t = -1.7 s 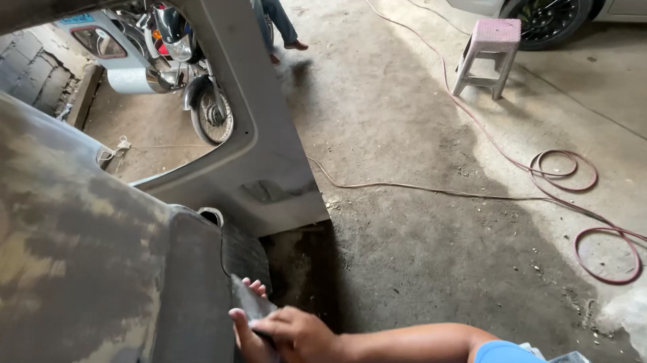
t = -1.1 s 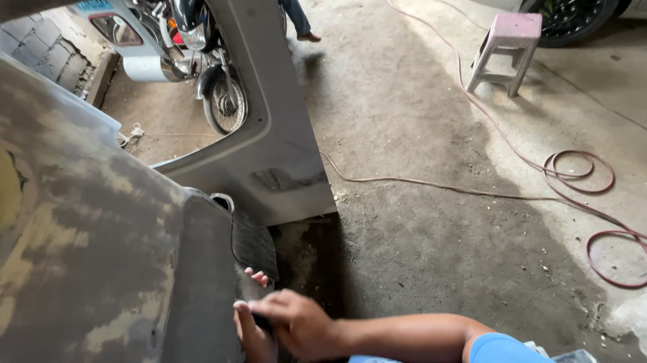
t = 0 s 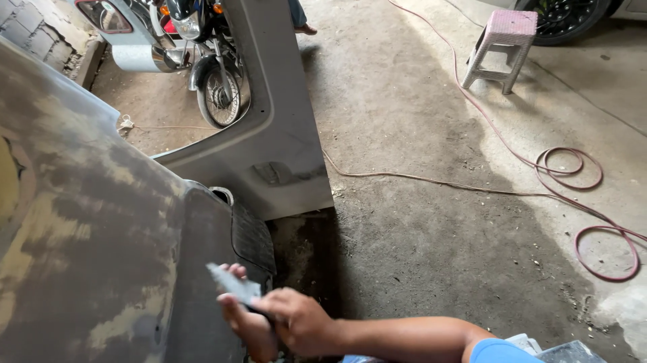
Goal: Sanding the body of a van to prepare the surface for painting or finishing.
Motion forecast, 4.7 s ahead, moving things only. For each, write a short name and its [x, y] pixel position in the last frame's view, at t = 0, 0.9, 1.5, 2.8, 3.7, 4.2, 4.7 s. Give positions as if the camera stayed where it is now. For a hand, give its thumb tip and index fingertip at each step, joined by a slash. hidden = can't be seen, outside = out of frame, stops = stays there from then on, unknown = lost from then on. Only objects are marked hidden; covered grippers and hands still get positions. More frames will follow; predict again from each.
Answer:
wide metal putty scraper: [233, 283] [250, 275] [252, 262] [249, 256] [256, 257] [250, 256] [249, 262]
metal putty scraper with black grip: [258, 311] [267, 285] [265, 281] [258, 288] [267, 283] [263, 279] [262, 277]
left hand: [209, 299]/[220, 270] [247, 296]/[251, 265] [254, 281]/[258, 257] [227, 262]/[254, 229] [243, 272]/[259, 231] [242, 272]/[256, 236] [246, 275]/[254, 239]
right hand: [274, 327]/[254, 308] [279, 300]/[259, 283] [279, 285]/[260, 264] [277, 295]/[255, 278] [286, 288]/[259, 267] [274, 282]/[251, 262] [275, 275]/[251, 257]

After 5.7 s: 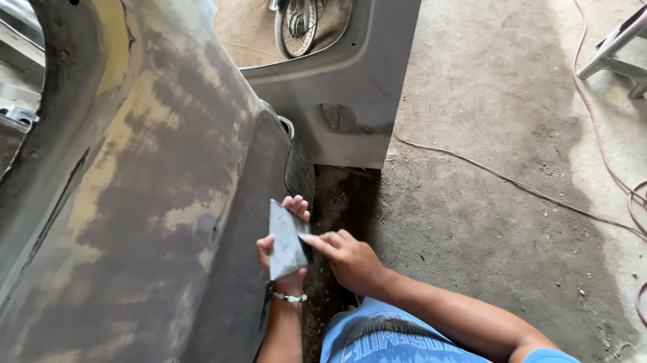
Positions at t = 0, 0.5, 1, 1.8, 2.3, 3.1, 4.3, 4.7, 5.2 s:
wide metal putty scraper: [286, 240] [300, 248] [305, 270] [343, 300] [345, 310] [309, 345] outside [305, 347] [313, 330]
metal putty scraper with black grip: [305, 247] [314, 241] [317, 263] [348, 275] [350, 281] [302, 321] outside [284, 324] [293, 306]
left hand: [274, 238]/[292, 197] [287, 240]/[305, 201] [303, 257]/[313, 211] [336, 274]/[339, 227] [342, 289]/[337, 234] [300, 319]/[303, 270] outside/[282, 327] [287, 312]/[285, 276] [291, 315]/[271, 279]
right hand: [331, 254]/[310, 234] [323, 243]/[307, 219] [325, 260]/[311, 236] [359, 274]/[339, 249] [358, 277]/[343, 252] [316, 322]/[293, 303] outside [300, 323]/[270, 309] [312, 304]/[276, 296]

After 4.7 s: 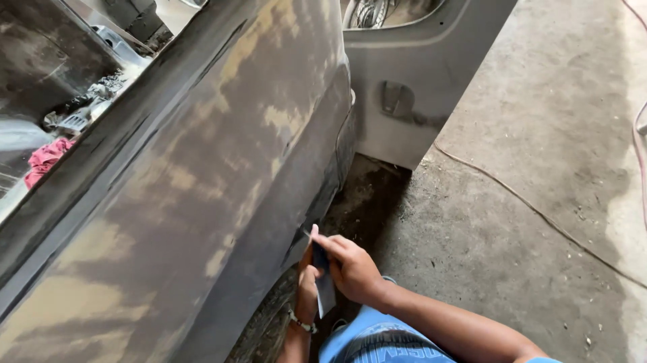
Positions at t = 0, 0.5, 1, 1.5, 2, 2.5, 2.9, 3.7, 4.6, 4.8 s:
wide metal putty scraper: [323, 292] [338, 276] [329, 299] [316, 331] [338, 302] [334, 199] [336, 189] [336, 189] [326, 194] [319, 212]
metal putty scraper with black grip: [320, 257] [328, 246] [323, 280] [298, 316] [309, 221] [272, 179] [271, 177] [276, 173] [269, 175] [261, 198]
left hand: [313, 258]/[315, 227] [320, 257]/[304, 225] [317, 290]/[286, 261] [305, 322]/[270, 305] [302, 280]/[303, 269] [290, 181]/[294, 182] [290, 179]/[300, 176] [289, 177]/[298, 174] [277, 182]/[292, 184] [270, 199]/[279, 194]
right hand: [333, 261]/[312, 240] [344, 249]/[315, 233] [335, 279]/[306, 275] [311, 313]/[281, 308] [313, 221]/[305, 216] [281, 175]/[267, 173] [283, 174]/[270, 173] [283, 169]/[272, 167] [274, 172]/[262, 171] [271, 190]/[262, 187]

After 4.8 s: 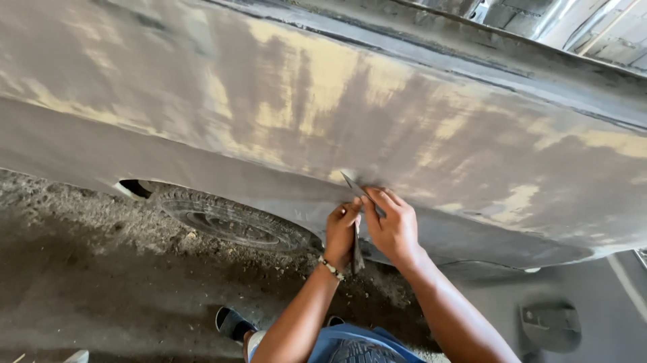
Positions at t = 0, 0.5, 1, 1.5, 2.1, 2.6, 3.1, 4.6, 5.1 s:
wide metal putty scraper: [357, 254] [363, 253] [368, 254] [368, 256] [360, 253] [312, 243] [225, 229] [47, 217] [18, 192]
metal putty scraper with black grip: [359, 192] [380, 197] [379, 196] [384, 198] [374, 198] [316, 189] [212, 172] [112, 202] [82, 190]
left hand: [360, 199]/[367, 206] [374, 204]/[372, 213] [373, 203]/[370, 213] [370, 203]/[370, 215] [369, 203]/[370, 212] [315, 195]/[313, 206] [224, 180]/[226, 190] [35, 171]/[47, 180] [27, 150]/[34, 164]
right hand: [370, 200]/[370, 190] [388, 202]/[389, 191] [385, 201]/[387, 190] [386, 207]/[387, 196] [385, 207]/[384, 195] [322, 195]/[323, 182] [218, 177]/[219, 163] [103, 186]/[112, 187] [91, 176]/[101, 181]

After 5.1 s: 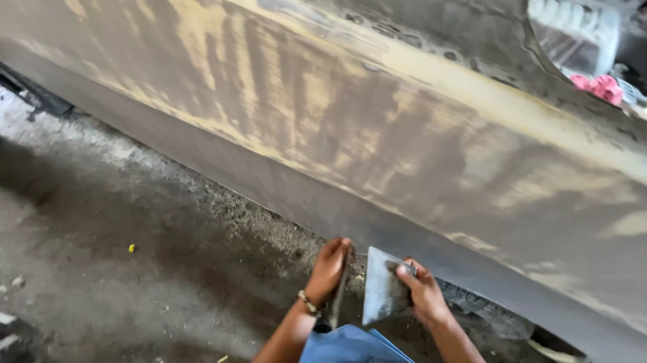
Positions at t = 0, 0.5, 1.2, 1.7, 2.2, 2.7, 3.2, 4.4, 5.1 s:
wide metal putty scraper: [341, 287] [345, 262] [276, 237] [269, 216] [256, 215] [217, 196] [167, 181] [127, 196] [74, 176]
metal putty scraper with black grip: [384, 284] [353, 306] [491, 255] [361, 202] [288, 165] [255, 160] [160, 117] [99, 213] [60, 191]
left hand: [344, 242]/[345, 255] [332, 231]/[330, 238] [262, 232]/[266, 222] [258, 213]/[260, 207] [244, 212]/[250, 205] [210, 191]/[215, 186] [155, 179]/[160, 178] [108, 184]/[143, 186] [53, 166]/[84, 161]
right hand: [396, 272]/[399, 275] [365, 292]/[358, 286] [505, 265]/[514, 261] [368, 207]/[373, 206] [294, 169]/[296, 166] [261, 167]/[263, 162] [164, 122]/[166, 119] [92, 221]/[107, 209] [46, 195]/[66, 180]

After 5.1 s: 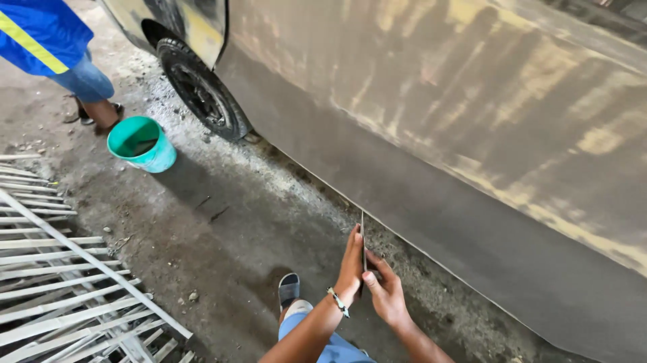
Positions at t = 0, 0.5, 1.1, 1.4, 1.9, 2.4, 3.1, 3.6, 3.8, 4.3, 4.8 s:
wide metal putty scraper: [363, 247] [331, 205] [327, 138] [314, 71] [388, 140] [347, 94] [335, 76] [421, 145] [417, 145] [405, 146] [389, 129]
metal putty scraper with black grip: [371, 270] [344, 207] [332, 129] [318, 72] [391, 142] [351, 97] [340, 83] [417, 154] [413, 153] [406, 152] [389, 136]
left hand: [355, 238]/[360, 227] [325, 200]/[323, 193] [313, 140]/[316, 133] [292, 105]/[283, 104] [252, 91]/[241, 94] [290, 90]/[272, 93] [278, 75]/[264, 79] [257, 80]/[250, 90] [254, 81]/[245, 87] [260, 82]/[252, 85] [254, 82]/[246, 84]
right hand: [365, 276]/[368, 255] [338, 212]/[339, 206] [332, 133]/[335, 132] [320, 73]/[315, 63] [406, 155]/[395, 132] [364, 104]/[353, 87] [351, 76]/[349, 63] [427, 154]/[424, 141] [425, 154]/[422, 140] [421, 156]/[417, 143] [403, 123]/[408, 135]

